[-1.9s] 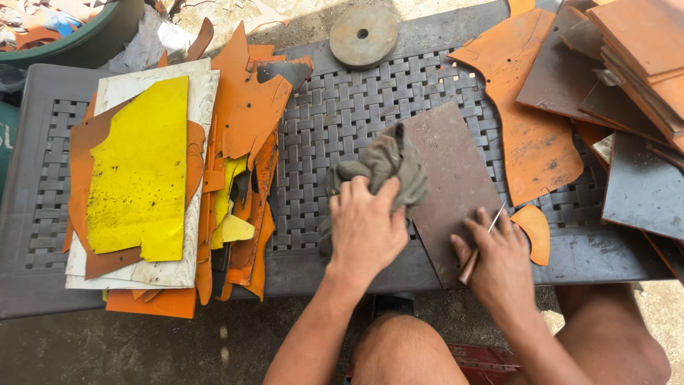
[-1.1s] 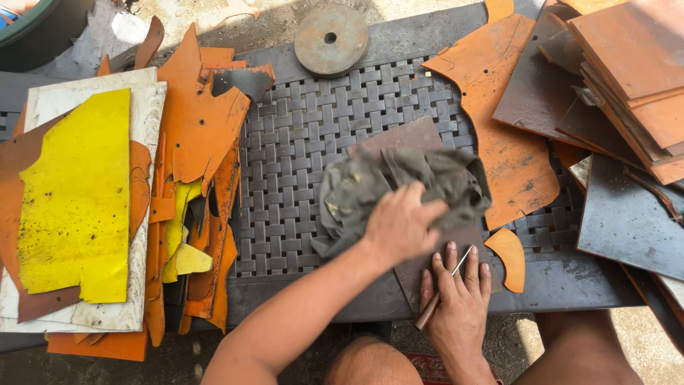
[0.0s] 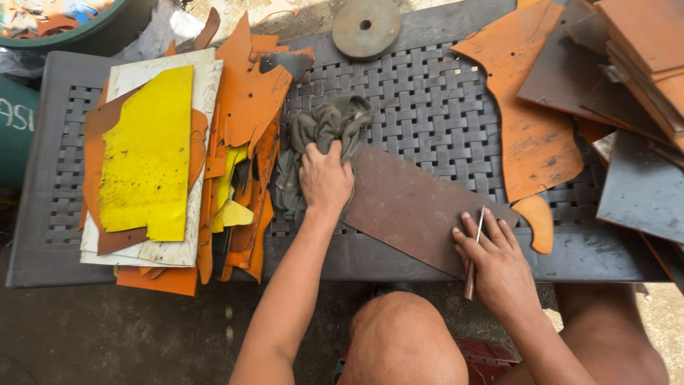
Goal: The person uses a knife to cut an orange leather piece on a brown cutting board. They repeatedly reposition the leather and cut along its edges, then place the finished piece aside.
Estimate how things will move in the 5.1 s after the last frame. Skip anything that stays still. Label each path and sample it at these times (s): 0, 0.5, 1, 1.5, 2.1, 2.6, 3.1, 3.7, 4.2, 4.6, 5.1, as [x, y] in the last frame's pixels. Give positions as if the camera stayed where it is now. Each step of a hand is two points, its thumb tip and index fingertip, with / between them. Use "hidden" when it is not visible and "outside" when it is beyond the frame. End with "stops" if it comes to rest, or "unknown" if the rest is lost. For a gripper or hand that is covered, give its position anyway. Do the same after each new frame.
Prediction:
grey-green rag: [318, 137] [369, 147] [326, 121] stops
brown rectangular board: [422, 211] [417, 224] [415, 228] [416, 236] [426, 240] [413, 236] [422, 239] [422, 239] [428, 253] [454, 267] [450, 262]
small curved orange piece: [538, 221] [538, 221] [522, 211] [532, 231] [444, 237] [339, 229] [349, 227] [345, 223] [363, 230] [395, 218] [410, 203]
wooden-handled awl knife: [473, 259] [456, 258] [522, 247] [567, 248] [484, 253] [436, 255] [383, 249] [379, 245] [441, 252] [477, 272] [454, 269]
left hand: [347, 163]/[337, 143] [396, 174]/[394, 156] [360, 235]/[354, 191] [376, 266]/[352, 222] [379, 256]/[364, 211] [352, 256]/[341, 218] [350, 248]/[346, 210] [355, 248]/[342, 205] [379, 256]/[358, 226] [406, 242]/[388, 211] [418, 224]/[402, 192]
right hand: [460, 250]/[460, 232] [447, 244]/[449, 233] [503, 233]/[519, 220] [535, 247]/[560, 244] [463, 247]/[471, 255] [412, 247]/[434, 255] [360, 255]/[367, 224] [354, 255]/[362, 220] [401, 258]/[443, 228] [440, 262]/[479, 266] [410, 265]/[457, 261]

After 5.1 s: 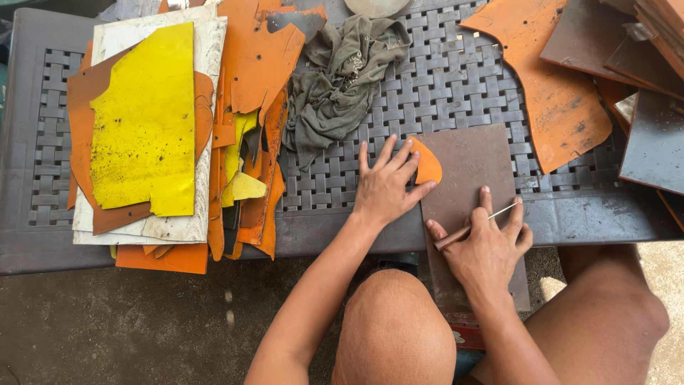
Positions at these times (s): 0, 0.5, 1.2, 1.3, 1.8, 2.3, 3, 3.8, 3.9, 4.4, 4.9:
wooden-handled awl knife: [472, 227] [468, 179] [462, 180] stops
left hand: [435, 183]/[416, 154] [434, 178]/[433, 151] [429, 176]/[431, 152] [429, 176]/[431, 151] [427, 176]/[430, 152] [425, 175]/[428, 152] [411, 175]/[429, 153] [421, 173]/[428, 153] [426, 173]/[428, 154] stops
right hand: [428, 225]/[474, 219] [440, 191]/[448, 154] [437, 186]/[439, 157] [437, 186]/[438, 157] [437, 187]/[438, 158] [436, 188]/[438, 160] [435, 193]/[442, 166] stops

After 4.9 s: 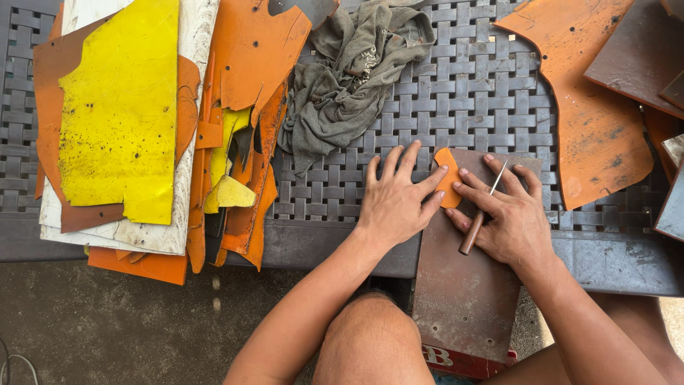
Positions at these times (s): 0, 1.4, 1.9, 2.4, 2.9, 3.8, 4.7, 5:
small curved orange piece: [448, 179] [447, 173] [448, 180] [445, 165] [443, 151] [451, 207] [451, 186] [450, 185]
wooden-handled awl knife: [481, 213] [504, 170] [537, 244] [473, 249] [545, 241] [454, 151] [465, 110] [467, 106]
left hand: [439, 195]/[442, 171] [431, 191]/[433, 176] [436, 186]/[436, 167] [442, 190]/[446, 188] [446, 184]/[448, 188] [470, 208]/[469, 201] [458, 203]/[459, 181] [459, 199]/[458, 178]
right hand: [447, 215]/[458, 185] [480, 148]/[468, 165] [515, 211]/[487, 218] [449, 218]/[446, 228] [526, 203]/[514, 214] [427, 160]/[441, 182] [432, 121]/[444, 139] [440, 116]/[446, 136]

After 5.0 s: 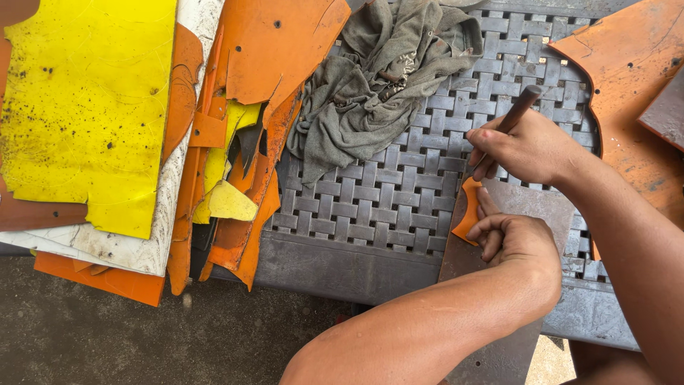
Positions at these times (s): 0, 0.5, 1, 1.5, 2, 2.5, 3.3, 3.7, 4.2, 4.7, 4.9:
brown rectangular board: [499, 278] [499, 278] [499, 278] [495, 278] [491, 270] [492, 264] stops
small curved orange piece: [469, 212] [468, 211] [468, 199] [427, 247] [458, 238] [465, 207] [492, 178] stops
wooden-handled awl knife: [507, 127] [503, 124] [599, 149] [516, 255] [517, 242] [524, 240] [520, 224] stops
left hand: [478, 230]/[479, 204] [474, 239]/[477, 210] [482, 257]/[475, 234] [434, 278]/[409, 236] [433, 231]/[451, 231] [463, 229]/[457, 188] [484, 203]/[486, 173] [480, 202]/[485, 172] stops
right hand: [474, 134]/[474, 157] [473, 127]/[477, 154] [556, 130]/[537, 144] [500, 240]/[517, 231] [510, 224]/[514, 215] [501, 228]/[505, 201] [484, 219]/[505, 181] stops

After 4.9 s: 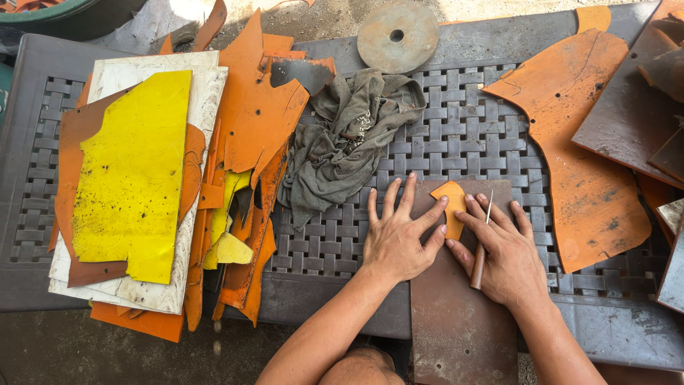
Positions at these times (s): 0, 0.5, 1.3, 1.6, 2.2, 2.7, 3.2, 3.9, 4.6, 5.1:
wooden-handled awl knife: [482, 244] [482, 244] [481, 245] [481, 244] [484, 245] [532, 156] [512, 145] [505, 263] [469, 293] [468, 287]
left hand: [444, 230]/[446, 202] [438, 228]/[446, 201] [431, 226]/[446, 200] [429, 226]/[446, 200] [452, 230]/[459, 206] [456, 225]/[455, 191] [458, 222]/[452, 186] [446, 213]/[444, 210] [463, 207]/[464, 209] [466, 219]/[469, 216]

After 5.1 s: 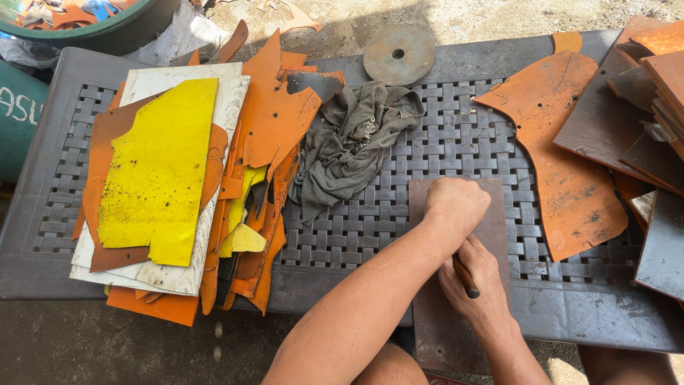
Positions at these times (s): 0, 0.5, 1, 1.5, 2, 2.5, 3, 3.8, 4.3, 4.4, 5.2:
small curved orange piece: hidden [440, 187] [455, 222] [456, 222] [459, 224] [458, 215] [457, 209] [453, 209] [449, 197] [452, 206] [439, 255]
wooden-handled awl knife: [463, 273] [617, 249] [448, 173] [436, 179] [442, 175] [445, 164] [464, 142] [461, 142] [552, 186] [542, 234] [500, 265]
left hand: [460, 214]/[462, 212] [466, 219]/[471, 216] [489, 247]/[481, 242] [492, 254]/[482, 244] [496, 252]/[487, 243] [493, 242]/[479, 227] [479, 235]/[466, 218] [479, 237]/[465, 223] [478, 237]/[474, 231] [470, 251]/[466, 253] [417, 255]/[427, 233]
right hand: [442, 252]/[445, 244] [576, 201]/[553, 202] [424, 190]/[441, 203] [422, 197]/[441, 201] [421, 195]/[447, 201] [419, 179]/[441, 183] [439, 151]/[449, 167] [433, 151]/[443, 169] [511, 172]/[515, 169] [513, 219]/[512, 210] [489, 255]/[490, 244]

